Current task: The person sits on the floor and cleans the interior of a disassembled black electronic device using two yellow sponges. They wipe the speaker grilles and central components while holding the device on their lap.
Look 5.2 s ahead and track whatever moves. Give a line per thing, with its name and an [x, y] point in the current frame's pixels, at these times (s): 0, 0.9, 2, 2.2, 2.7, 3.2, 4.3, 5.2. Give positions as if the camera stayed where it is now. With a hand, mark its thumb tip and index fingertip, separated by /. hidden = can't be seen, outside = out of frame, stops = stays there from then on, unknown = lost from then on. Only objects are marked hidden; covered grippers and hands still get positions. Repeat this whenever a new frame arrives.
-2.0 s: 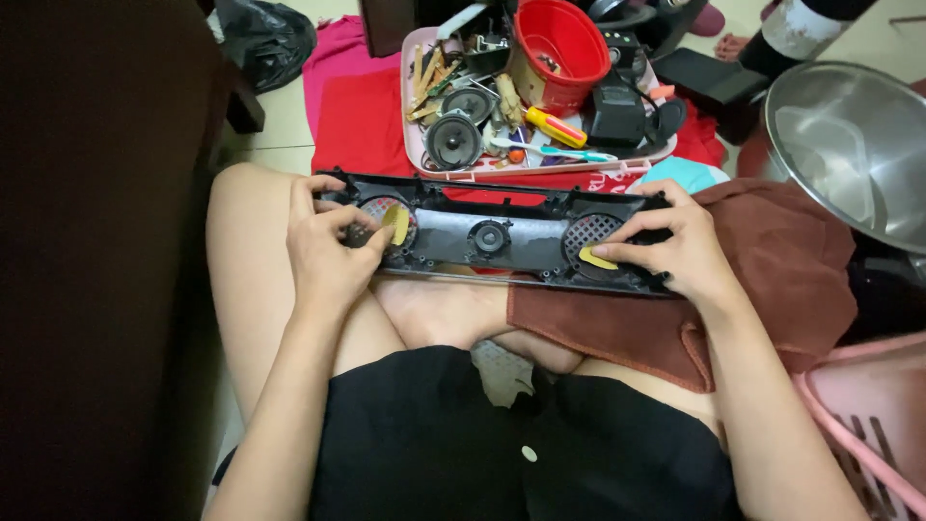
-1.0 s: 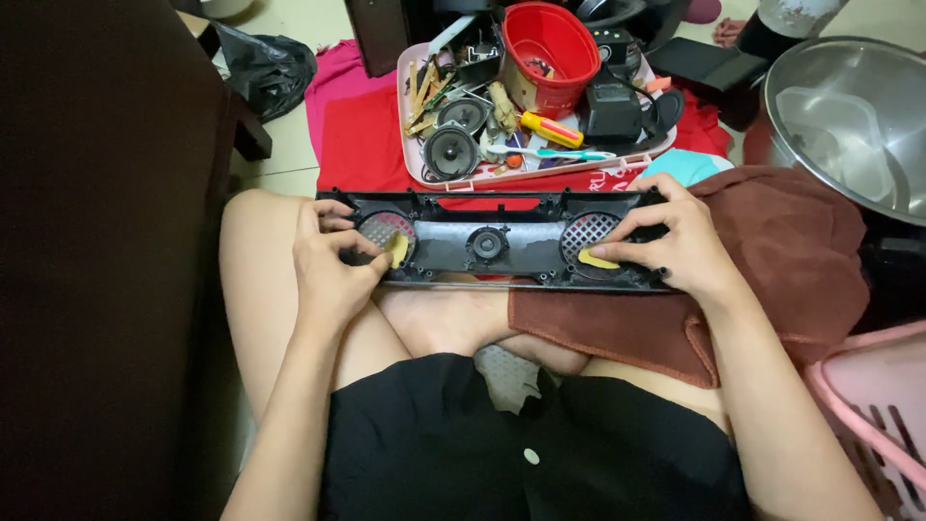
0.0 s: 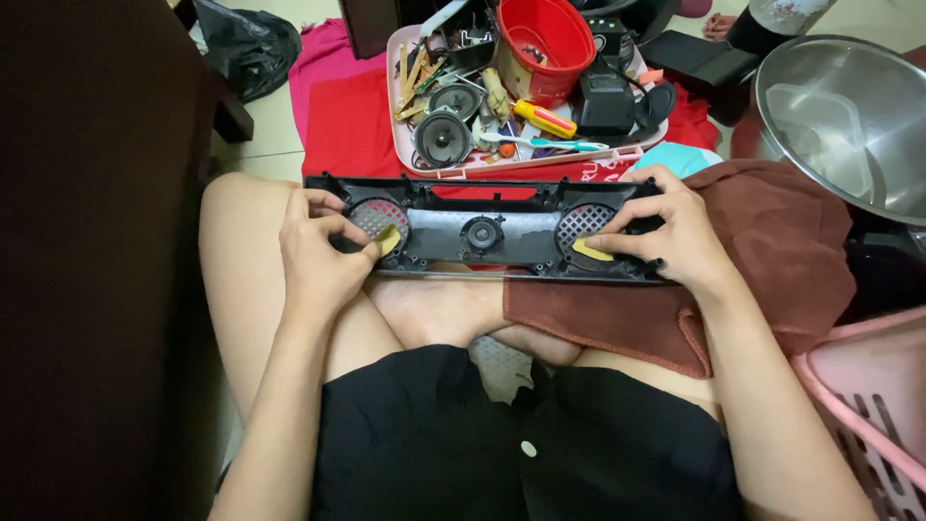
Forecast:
yellow sponge piece: [388, 240] [387, 239] [379, 238] [375, 236] [353, 234] [348, 231] [376, 235] [369, 231]
left hand: [369, 248]/[365, 243] [374, 250]/[368, 243] [364, 250]/[363, 245] [363, 249]/[359, 244] [347, 234]/[339, 245] [344, 239]/[335, 245] [360, 248]/[358, 243] [353, 243]/[351, 239]

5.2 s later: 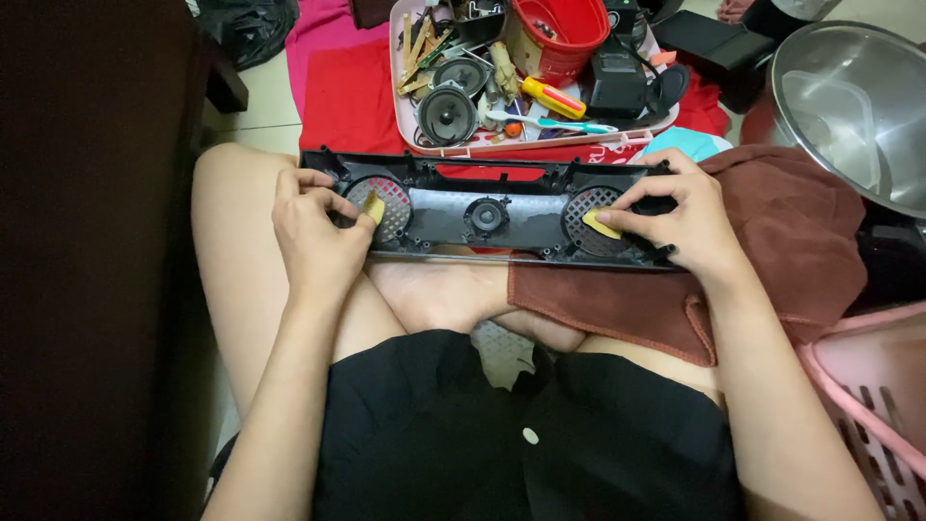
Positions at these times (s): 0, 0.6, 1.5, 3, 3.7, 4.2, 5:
yellow sponge piece: [373, 208] [366, 206] [392, 215] [402, 220] [406, 219] [392, 218] [423, 212]
yellow sponge piece: [600, 223] [598, 229] [603, 222] [609, 228] [604, 233] [604, 229] [544, 213]
left hand: [358, 220]/[355, 216] [354, 218]/[348, 217] [375, 227]/[371, 223] [385, 229]/[380, 222] [390, 227]/[385, 222] [381, 224]/[374, 220] [425, 200]/[412, 205]
right hand: [605, 220]/[614, 201] [600, 224]/[610, 206] [607, 219]/[616, 202] [616, 228]/[623, 212] [598, 230]/[607, 205] [606, 225]/[612, 207] [543, 214]/[556, 202]

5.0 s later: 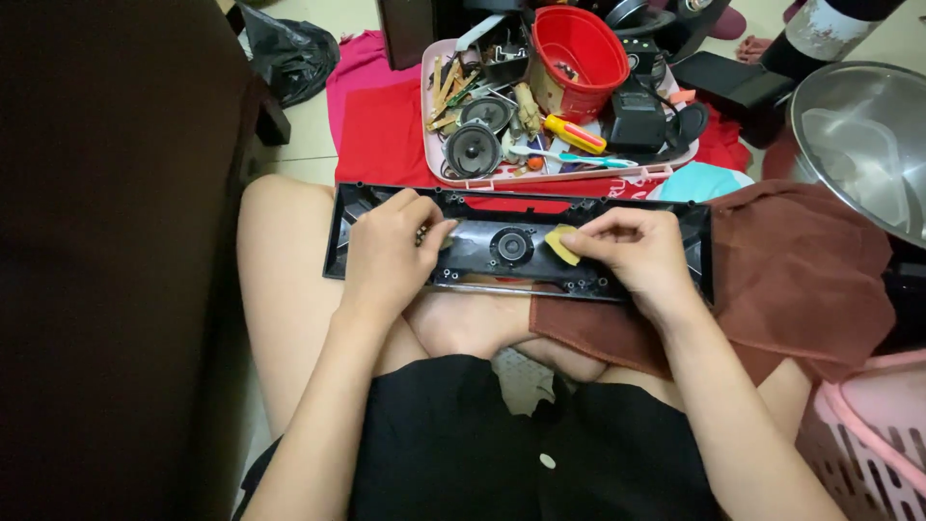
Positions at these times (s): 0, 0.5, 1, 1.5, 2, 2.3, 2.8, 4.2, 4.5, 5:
yellow sponge piece: [446, 240] [468, 249] [468, 246] [469, 248] [470, 251] [464, 236] [469, 252] stops
left hand: [448, 229]/[435, 233] [466, 246]/[458, 242] [464, 250]/[448, 241] [466, 252]/[450, 246] [468, 254]/[452, 249] [459, 242]/[446, 240] [464, 256]/[450, 249] stops

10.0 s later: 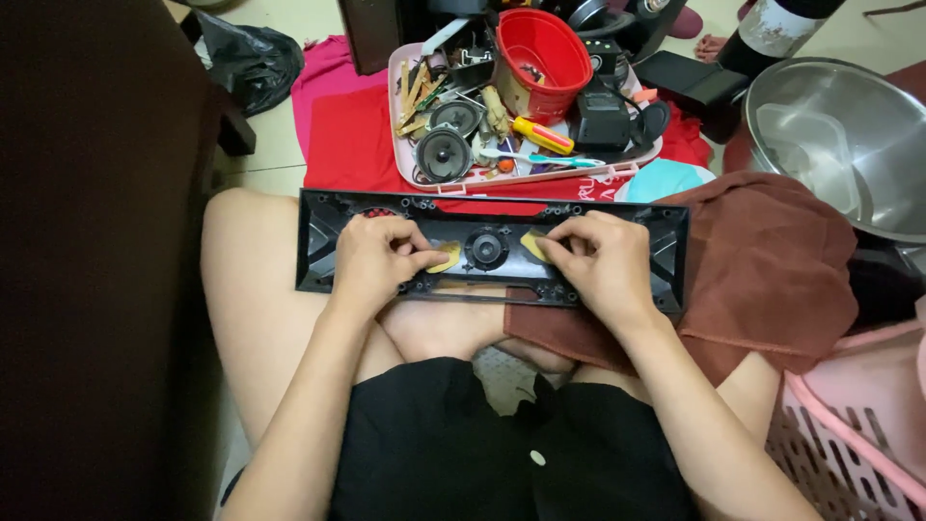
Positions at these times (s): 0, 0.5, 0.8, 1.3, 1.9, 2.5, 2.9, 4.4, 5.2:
black speaker casing: [488, 249] [485, 248] [483, 256] [489, 252] [492, 247] [493, 263] stops
yellow sponge piece: [446, 256] [441, 241] [447, 263] [456, 258] [468, 252] [453, 224] [466, 263] [455, 261] [445, 252]
yellow sponge piece: [534, 246] [526, 259] [536, 246] [526, 259] [499, 266] [502, 254] [537, 242] [526, 272] [524, 258]
left hand: [439, 261]/[427, 252] [435, 248]/[421, 236] [437, 269]/[428, 256] [461, 267]/[451, 265] [464, 243]/[455, 257] [446, 219]/[439, 233] [460, 257]/[448, 262] [444, 263]/[438, 264] [435, 254]/[428, 260]
right hand: [546, 246]/[549, 239] [535, 257]/[543, 256] [544, 247]/[553, 246] [534, 261]/[542, 254] [513, 268]/[515, 269] [511, 255]/[515, 257] [541, 243]/[547, 241] [525, 269]/[530, 264] [519, 250]/[531, 246]

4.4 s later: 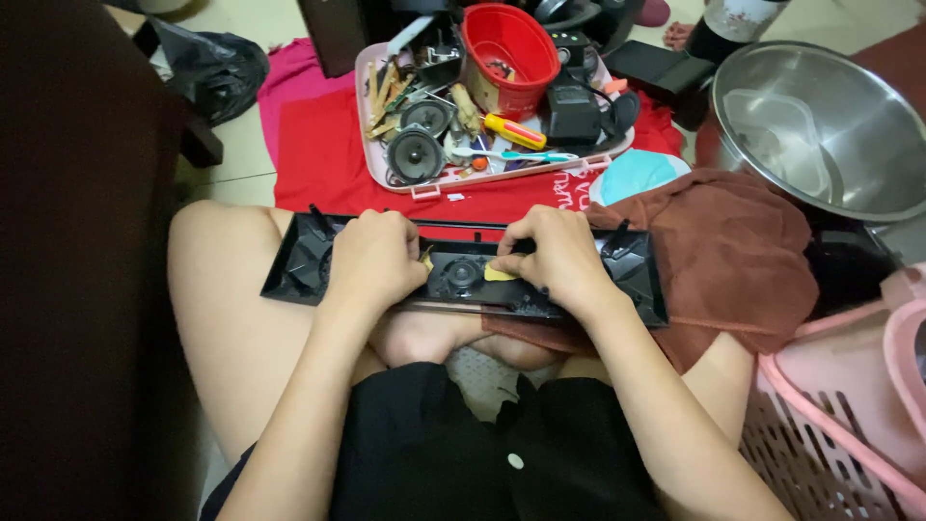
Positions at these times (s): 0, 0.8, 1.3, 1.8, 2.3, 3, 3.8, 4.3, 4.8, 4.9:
yellow sponge piece: [427, 262] [416, 254] [427, 259] [421, 259] [427, 274] [408, 254] [429, 270] [430, 265] [427, 264] [421, 254]
left hand: [416, 265]/[409, 267] [406, 256]/[399, 263] [406, 265]/[410, 266] [404, 263]/[404, 267] [402, 272]/[410, 275] [391, 262]/[394, 264] [409, 267]/[411, 269] [404, 261]/[415, 265] [407, 268]/[411, 266] [408, 257]/[402, 259]
right hand: [498, 267]/[503, 262] [491, 249]/[502, 244] [497, 268]/[506, 262] [495, 269]/[502, 261] [491, 265]/[500, 259] [493, 264]/[500, 260] stops

